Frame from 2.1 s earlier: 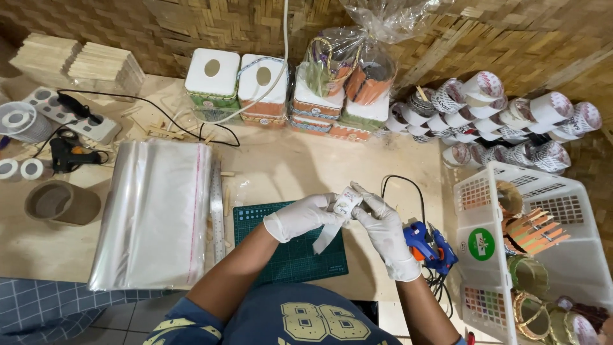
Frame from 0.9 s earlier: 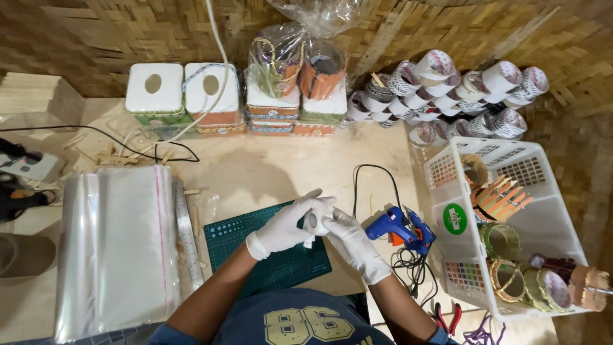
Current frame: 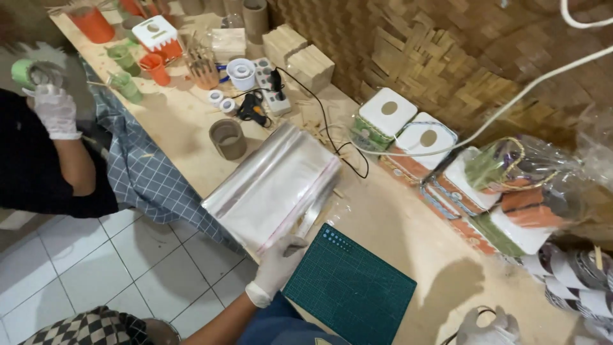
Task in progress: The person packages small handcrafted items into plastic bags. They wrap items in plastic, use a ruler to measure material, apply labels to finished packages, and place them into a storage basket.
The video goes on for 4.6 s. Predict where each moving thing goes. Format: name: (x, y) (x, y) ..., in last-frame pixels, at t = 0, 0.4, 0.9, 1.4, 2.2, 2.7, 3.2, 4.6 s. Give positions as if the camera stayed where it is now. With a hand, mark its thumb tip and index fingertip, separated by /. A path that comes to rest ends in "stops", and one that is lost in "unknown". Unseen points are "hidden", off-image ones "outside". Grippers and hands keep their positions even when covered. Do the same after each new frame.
single clear plastic bag: hidden hidden (272, 197) (270, 195) (234, 161) (214, 164) (200, 158) (362, 279)
left hand: (302, 252)/(305, 244) (266, 213)/(257, 211) (256, 214)/(254, 210) (250, 197)/(254, 193) (202, 140)/(208, 148) (166, 126)/(173, 130) (135, 59)/(159, 45) (243, 191)/(246, 181)
right hand: (462, 315)/(469, 308) (333, 253)/(334, 246) (271, 209)/(279, 215) (274, 206)/(299, 203) (205, 220)/(205, 182) (228, 199)/(222, 199) (232, 199)/(230, 182) (415, 323)/outside

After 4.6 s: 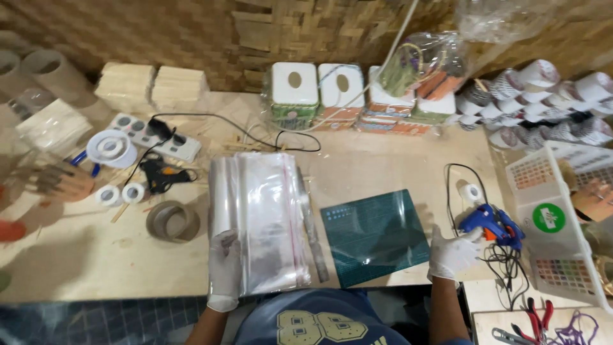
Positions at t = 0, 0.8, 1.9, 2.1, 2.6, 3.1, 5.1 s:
stack of clear plastic bags: (261, 222) (248, 222) (293, 220) (301, 228) (205, 313) outside hidden
left hand: (239, 241)/(234, 230) (249, 242)/(232, 240) (291, 269)/(277, 253) (302, 282)/(291, 258) (229, 330)/(233, 299) outside outside
right hand: (434, 230)/(482, 226) (281, 240)/(296, 221) (317, 249)/(308, 245) (325, 258)/(318, 243) (288, 298)/(293, 275) outside/(232, 344) unknown

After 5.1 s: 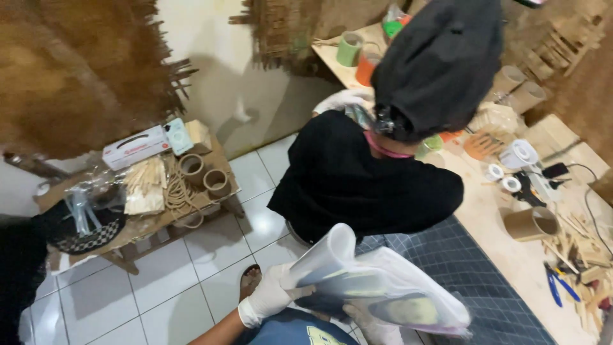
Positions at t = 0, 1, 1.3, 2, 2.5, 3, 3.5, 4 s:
stack of clear plastic bags: (378, 286) (274, 266) (260, 259) (247, 250) (182, 226) (159, 226) (157, 260) (153, 264)
left hand: (311, 291)/(310, 273) (226, 286)/(227, 274) (213, 286)/(216, 276) (222, 272)/(226, 259) (144, 247)/(149, 229) (125, 232)/(131, 217) (116, 269)/(111, 272) (131, 286)/(120, 270)

